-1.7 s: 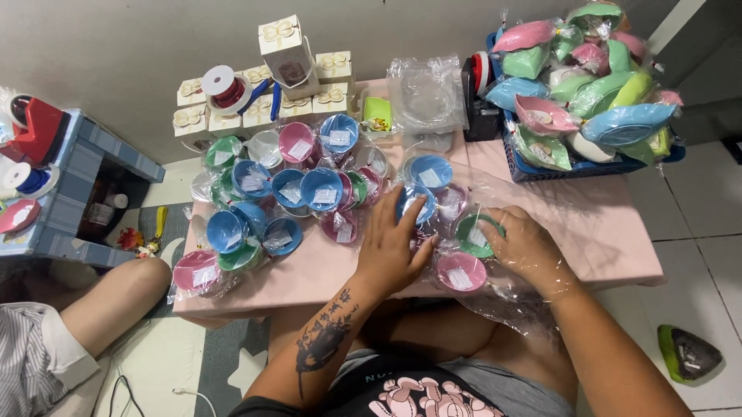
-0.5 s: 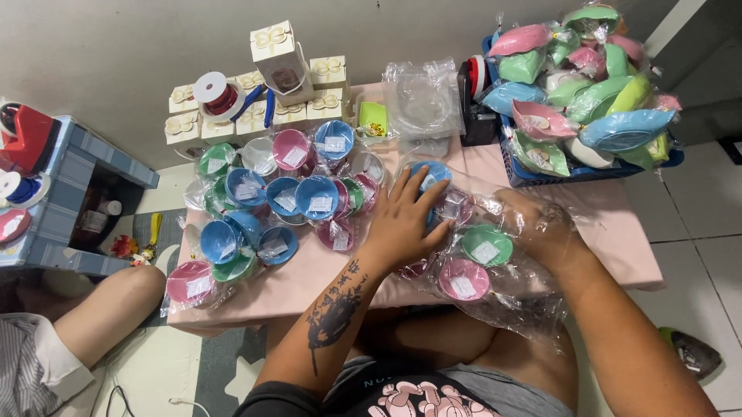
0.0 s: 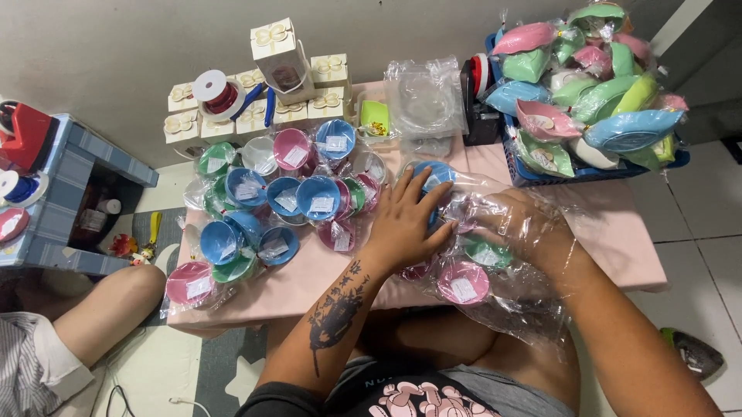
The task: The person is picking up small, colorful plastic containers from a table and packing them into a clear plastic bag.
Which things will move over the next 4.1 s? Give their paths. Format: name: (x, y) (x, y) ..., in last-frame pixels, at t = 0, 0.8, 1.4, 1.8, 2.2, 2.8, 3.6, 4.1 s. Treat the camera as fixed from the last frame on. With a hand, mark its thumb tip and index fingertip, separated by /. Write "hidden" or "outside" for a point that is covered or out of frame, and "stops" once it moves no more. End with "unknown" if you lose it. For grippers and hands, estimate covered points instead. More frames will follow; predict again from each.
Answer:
small wrapped green bowl: (487, 251) (476, 244) (477, 240) (485, 242) (481, 237) (468, 241) (457, 239) (460, 240)
small wrapped pink bowl: (461, 212) (463, 207) (469, 199) stops
left hand: (454, 227)/(450, 184) (455, 226)/(456, 185) (454, 228)/(456, 191) (453, 227)/(455, 190) (453, 226)/(453, 191) (448, 226)/(474, 201) (462, 244)/(475, 205) (461, 233)/(469, 188)
right hand: (462, 231)/(468, 210) (472, 211)/(474, 188) (475, 212)/(472, 184) (495, 227)/(512, 197) (485, 264)/(511, 233) (474, 259)/(474, 226) (497, 239)/(485, 202) (490, 232)/(494, 207)

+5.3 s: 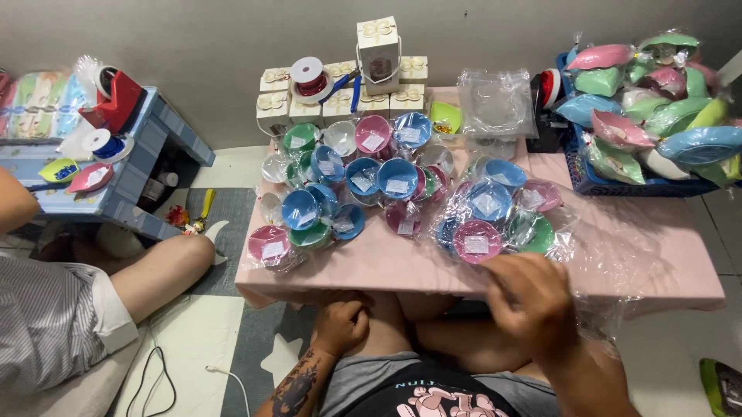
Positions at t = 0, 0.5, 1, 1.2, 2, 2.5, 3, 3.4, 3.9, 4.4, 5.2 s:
clear plastic bag: (539, 246) (539, 246) (539, 246) (539, 246) (551, 255) stops
small wrapped blue bowl: (397, 178) (401, 178) (483, 199) (622, 233) (585, 269) (589, 265) (593, 263) (593, 263) (593, 263) (578, 269) (581, 265)
small wrapped pink bowl: (527, 274) (527, 274) (527, 274) (527, 274) (527, 274) (527, 274) (513, 274) (511, 268) (518, 269) stops
left hand: (362, 313)/(367, 311) (355, 311)/(365, 306) (374, 321)/(376, 314) (411, 325)/(419, 319) (522, 290)/(504, 234) (499, 260)/(478, 214) (494, 264)/(481, 215) (490, 257)/(492, 217) (488, 255)/(494, 214) (499, 259)/(499, 220) (510, 277)/(510, 229)
right hand: (493, 282)/(486, 266) (413, 211)/(416, 200) (508, 228)/(513, 225) (650, 274)/(656, 276) (595, 288)/(604, 274) (547, 304)/(542, 282) (519, 294)/(530, 289) (513, 294)/(521, 282) (578, 287)/(569, 272) (575, 287)/(578, 264) (594, 283)/(588, 263)

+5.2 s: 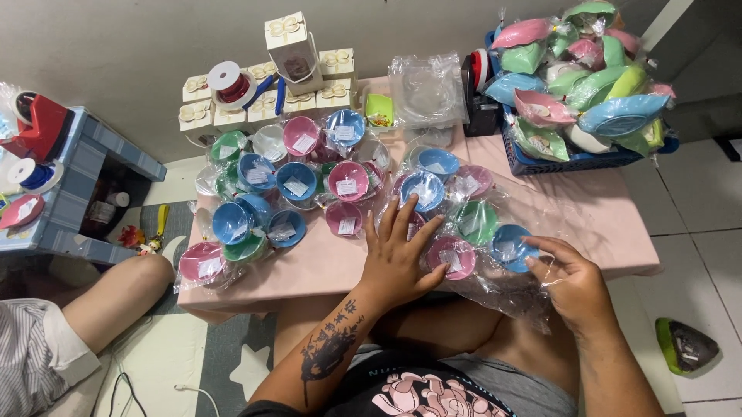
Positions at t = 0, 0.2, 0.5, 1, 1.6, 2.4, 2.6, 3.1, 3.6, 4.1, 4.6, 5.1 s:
small wrapped blue bowl: (512, 247) (493, 246) (466, 254) (456, 252) (455, 254) (435, 246) (436, 248) (437, 253) stops
small wrapped green bowl: (475, 221) (475, 221) (475, 221) (475, 221) (475, 221) (475, 221) (475, 221) (475, 221) (476, 233) (463, 227) (475, 232) (474, 238)
left hand: (446, 266)/(440, 218) (448, 267)/(441, 219) (450, 269)/(440, 217) (446, 259)/(451, 218) (483, 289)/(495, 285) (497, 291)/(512, 288) (473, 281)/(477, 253) (424, 261)/(417, 217) (431, 241)/(444, 207) (444, 240)/(458, 200) stops
right hand: (528, 262)/(523, 242) (508, 283)/(502, 236) (481, 279)/(478, 234) (454, 271)/(459, 234) (473, 300)/(469, 241) (465, 275)/(459, 247) (468, 277)/(461, 253) (462, 270)/(438, 252) (510, 270)/(490, 236) (480, 253)/(485, 250) (490, 237)/(489, 203) (477, 240)/(475, 207)

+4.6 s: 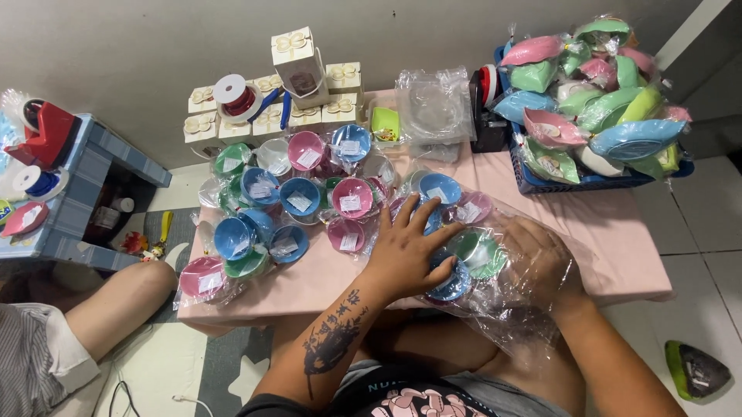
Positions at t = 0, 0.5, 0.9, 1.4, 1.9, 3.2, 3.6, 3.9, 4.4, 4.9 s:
small wrapped pink bowl: (345, 235) (345, 235) (345, 235) (345, 235) (345, 235) (345, 235) (338, 228) (334, 230) (333, 268) (405, 330)
small wrapped green bowl: (479, 253) (478, 258) (479, 257) (478, 260) (465, 244) (455, 241) stops
left hand: (451, 260)/(461, 225) (450, 258)/(460, 223) (450, 258)/(458, 223) (451, 258)/(458, 224) (450, 262)/(460, 225) (351, 268)/(358, 255) (352, 254)/(342, 238) (343, 253)/(338, 258) (333, 295)/(331, 294) (378, 353)/(380, 347)
right hand: (494, 258)/(494, 223) (480, 259)/(479, 226) (474, 260)/(481, 217) (487, 291)/(489, 277) (484, 268)/(494, 237) (588, 294)/(576, 285) (592, 326)/(584, 314) (582, 327)/(575, 315) (566, 323)/(556, 314) (576, 344)/(566, 333)

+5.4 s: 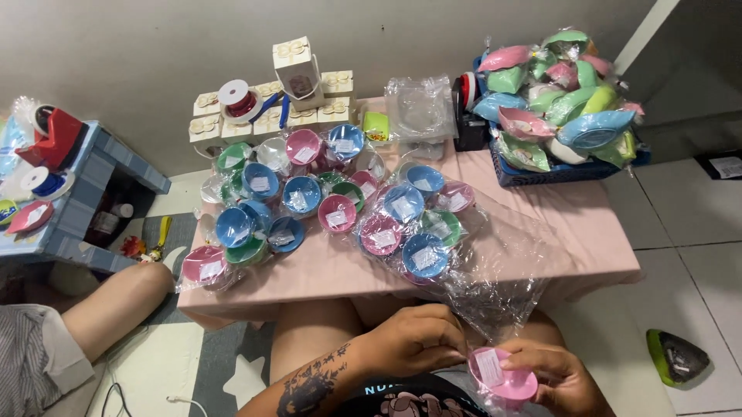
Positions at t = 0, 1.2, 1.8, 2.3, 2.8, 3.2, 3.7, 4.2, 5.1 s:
small wrapped pink bowl: (502, 375) (474, 239) (459, 230) (446, 224) (453, 225) stops
small wrapped pink bowl: (336, 213) (336, 213) (336, 213) (336, 213) (336, 213) (328, 208) (319, 210) (317, 230) (385, 295)
left hand: (461, 357)/(465, 351) (407, 281)/(400, 240) (405, 278)/(408, 247) (404, 279)/(408, 248) (363, 253)/(353, 234) (342, 247)/(324, 218) (329, 243)/(320, 229) (340, 255)/(331, 232) (378, 303)/(385, 301)
right hand: (530, 394)/(506, 368) (490, 265)/(486, 239) (472, 259)/(475, 236) (462, 238)/(464, 207) (488, 278)/(490, 235) (531, 284)/(530, 265) (543, 290)/(541, 274) (546, 298)/(540, 287) (506, 324)/(511, 300)

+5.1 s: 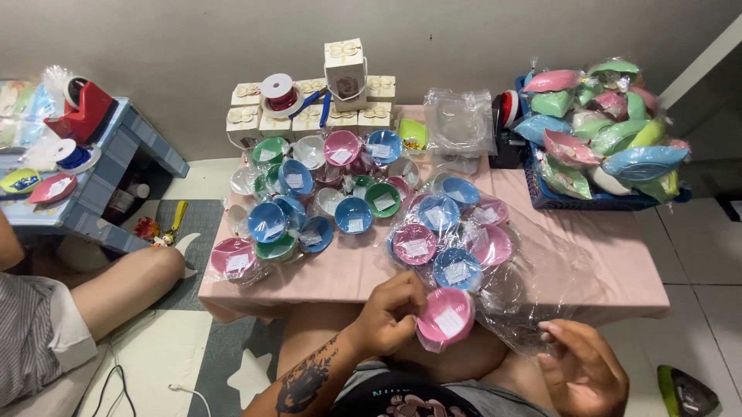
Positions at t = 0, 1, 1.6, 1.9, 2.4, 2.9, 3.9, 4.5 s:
small wrapped pink bowl: (444, 315) (589, 310) (530, 257) (521, 253) (513, 242) (508, 230) (507, 237) (493, 224)
left hand: (411, 317)/(419, 315) (468, 248)/(479, 221) (471, 250)/(482, 225) (468, 249)/(480, 226) (466, 249)/(478, 221) (493, 247)/(499, 208) (505, 220)/(508, 217) (474, 214)/(470, 177)
right hand: (542, 352)/(549, 329) (599, 333)/(602, 327) (526, 275)/(537, 256) (531, 274)/(518, 249) (520, 258)/(507, 234) (505, 249)/(512, 226) (492, 250)/(497, 234) (489, 242)/(495, 222)

